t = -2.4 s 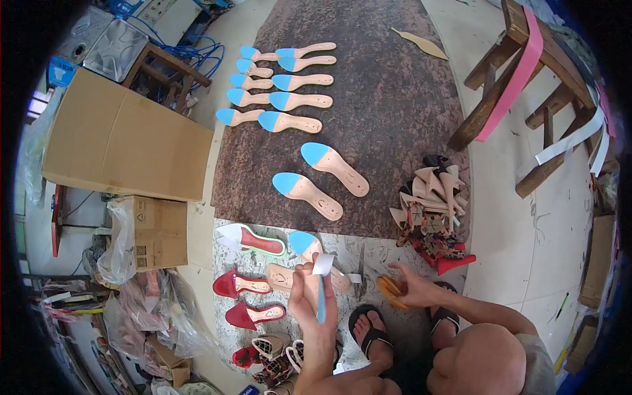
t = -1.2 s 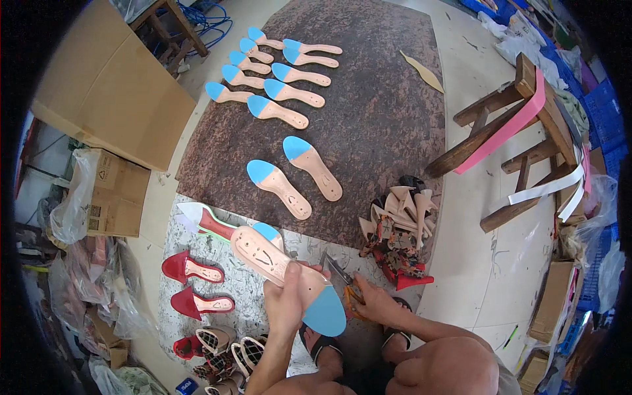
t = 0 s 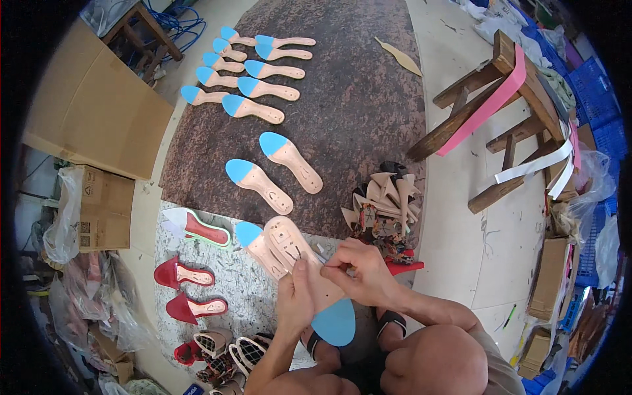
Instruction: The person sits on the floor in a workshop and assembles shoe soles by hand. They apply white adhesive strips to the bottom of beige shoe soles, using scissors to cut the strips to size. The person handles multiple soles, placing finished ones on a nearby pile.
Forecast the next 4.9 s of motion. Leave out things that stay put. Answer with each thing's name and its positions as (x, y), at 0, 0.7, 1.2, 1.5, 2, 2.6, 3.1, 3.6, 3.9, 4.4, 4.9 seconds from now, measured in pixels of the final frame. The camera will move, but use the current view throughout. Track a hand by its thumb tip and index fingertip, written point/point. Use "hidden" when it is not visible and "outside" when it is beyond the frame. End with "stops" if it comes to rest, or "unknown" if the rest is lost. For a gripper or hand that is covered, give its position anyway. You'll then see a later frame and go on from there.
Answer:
beige sole with blue toe and white strip: (311, 280) (345, 300) (343, 305) (334, 266) (319, 289) (302, 281) (316, 272) (334, 286) (302, 273) (275, 265) (292, 265)
left hand: (295, 259)/(318, 273) (353, 290)/(352, 283) (341, 295)/(355, 283) (338, 285)/(321, 257) (327, 294)/(322, 284) (308, 281)/(282, 288) (304, 274)/(295, 287) (301, 272)/(326, 281) (275, 268)/(299, 261) (241, 259)/(269, 253) (270, 257)/(297, 249)
right hand: (329, 270)/(334, 268) (314, 243)/(300, 232) (321, 266)/(321, 241) (359, 217)/(336, 221) (334, 271)/(353, 276) (340, 257)/(326, 256) (327, 237)/(324, 235) (323, 240)/(310, 238) (313, 284)/(303, 253) (319, 297)/(312, 280) (319, 282)/(321, 279)

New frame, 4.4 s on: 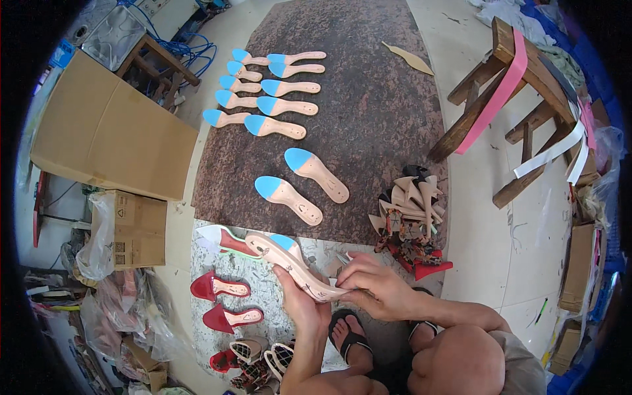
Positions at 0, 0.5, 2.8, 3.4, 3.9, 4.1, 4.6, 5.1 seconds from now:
beige sole with blue toe and white strip: (299, 272) (314, 271) (395, 258) (390, 263) stops
pink shoe upper pieces: hidden hidden (548, 119) (560, 119) (527, 46) (531, 47) (532, 56) (532, 56)
left hand: (273, 270)/(299, 263) (300, 266)/(325, 258) (308, 253)/(312, 244) (324, 249)/(325, 241) (531, 361)/(518, 353) (536, 341)/(522, 338) (529, 355)/(513, 352) (538, 386)/(515, 377)
right hand: (347, 301)/(339, 286) (346, 287)/(348, 284) unknown

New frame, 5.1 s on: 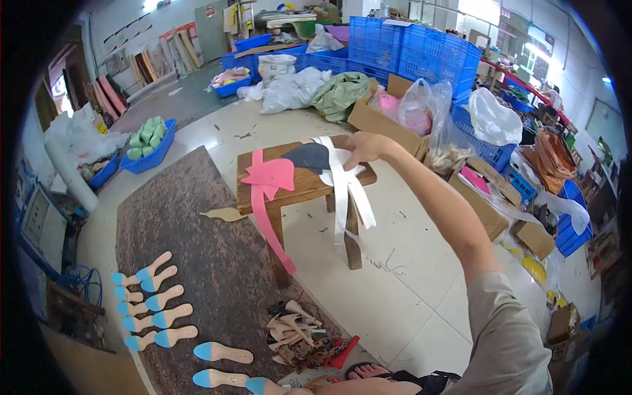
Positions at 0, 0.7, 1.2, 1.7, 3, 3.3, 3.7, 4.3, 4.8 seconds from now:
white shoe upper pieces: (342, 164) (361, 138) (388, 132) (252, 336) (231, 349) (265, 388) outside outside outside
left hand: outside outside outside (271, 341)/(268, 325) (244, 373)/(216, 351) outside/(269, 391) outside outside outside
right hand: (347, 170)/(352, 157) (363, 121)/(362, 123) (389, 122)/(384, 127) (266, 292)/(260, 287) (253, 372)/(229, 357) outside (272, 394)/(261, 392) outside outside

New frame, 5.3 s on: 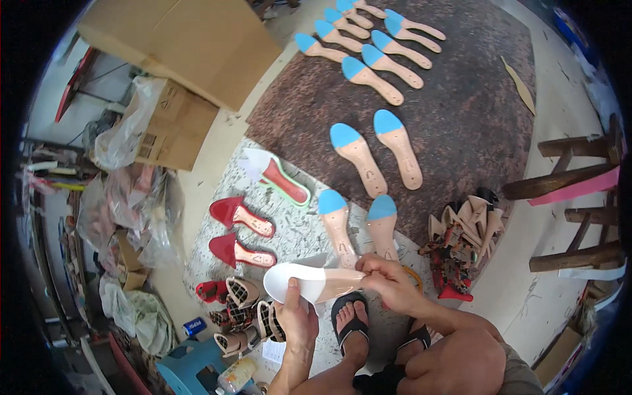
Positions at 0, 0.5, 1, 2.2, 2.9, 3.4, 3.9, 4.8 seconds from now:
white shoe upper pieces: (304, 282) (309, 257) (332, 259) (340, 261) (338, 264) (337, 265) (337, 265) (332, 267)
beige sole with blue toe: (358, 156) (358, 156) (358, 156) (370, 290) (369, 289) (367, 290) (368, 289) (362, 291)
left hand: (284, 281)/(286, 270) (300, 264)/(298, 250) (312, 258)/(332, 242) (323, 256)/(354, 246) (321, 263)/(351, 249) stops
right hand: (369, 276)/(365, 273) (343, 265)/(347, 258) (370, 251)/(369, 247) (392, 305)/(381, 295) (387, 302)/(376, 295) stops

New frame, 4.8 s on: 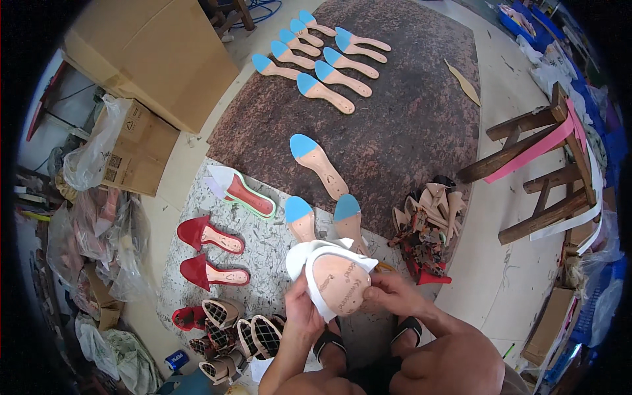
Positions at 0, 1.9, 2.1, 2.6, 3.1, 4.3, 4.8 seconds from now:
white shoe upper pieces: (309, 265) (236, 290) (268, 257) (326, 252) (326, 257) (328, 260) (320, 262)
beige sole with blue toe: (343, 283) (211, 236) stops
beige sole with blue toe: (319, 164) (320, 159) (342, 116) (360, 272) (366, 273) (364, 272) (360, 274)
left hand: (301, 263)/(325, 249) (218, 301)/(229, 283) (250, 263)/(263, 247) (310, 254)/(338, 241) (316, 258)/(345, 245) (326, 263)/(346, 248) (339, 274)/(338, 256)
right hand: (366, 288)/(358, 292) (327, 174)/(329, 153) (342, 152)/(342, 132) (377, 288)/(367, 282) (381, 289)/(371, 283) (378, 287)/(370, 282) (382, 303)/(368, 298)

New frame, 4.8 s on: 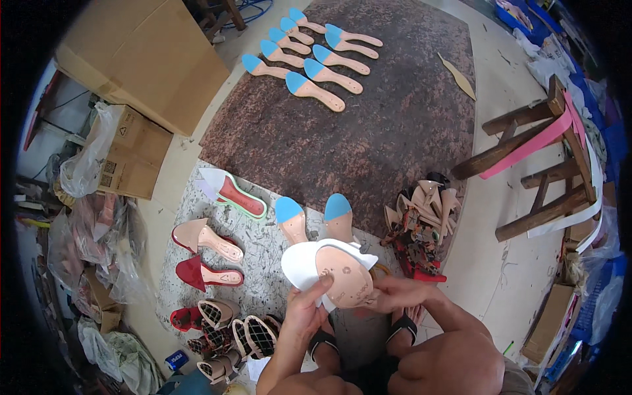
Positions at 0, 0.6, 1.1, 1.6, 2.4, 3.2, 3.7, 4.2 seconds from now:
white shoe upper pieces: (305, 265) (230, 335) (247, 304) (296, 265) (327, 275) (332, 278) (310, 268) (317, 268)
beige sole with blue toe: (345, 276) (208, 235) stops
left hand: (324, 277)/(324, 259) (236, 343)/(211, 323) (216, 314)/(226, 287) (258, 267)/(277, 239) (313, 271)/(325, 246) (329, 279)/(338, 254) (273, 262)/(292, 244) (291, 269)/(305, 242)
right hand: (368, 306)/(355, 300) (234, 262)/(224, 234) (322, 263)/(327, 246) (339, 257)/(351, 242) (327, 282)/(323, 274) (339, 283)/(338, 278) (359, 272)/(355, 271) (335, 275)/(338, 266)

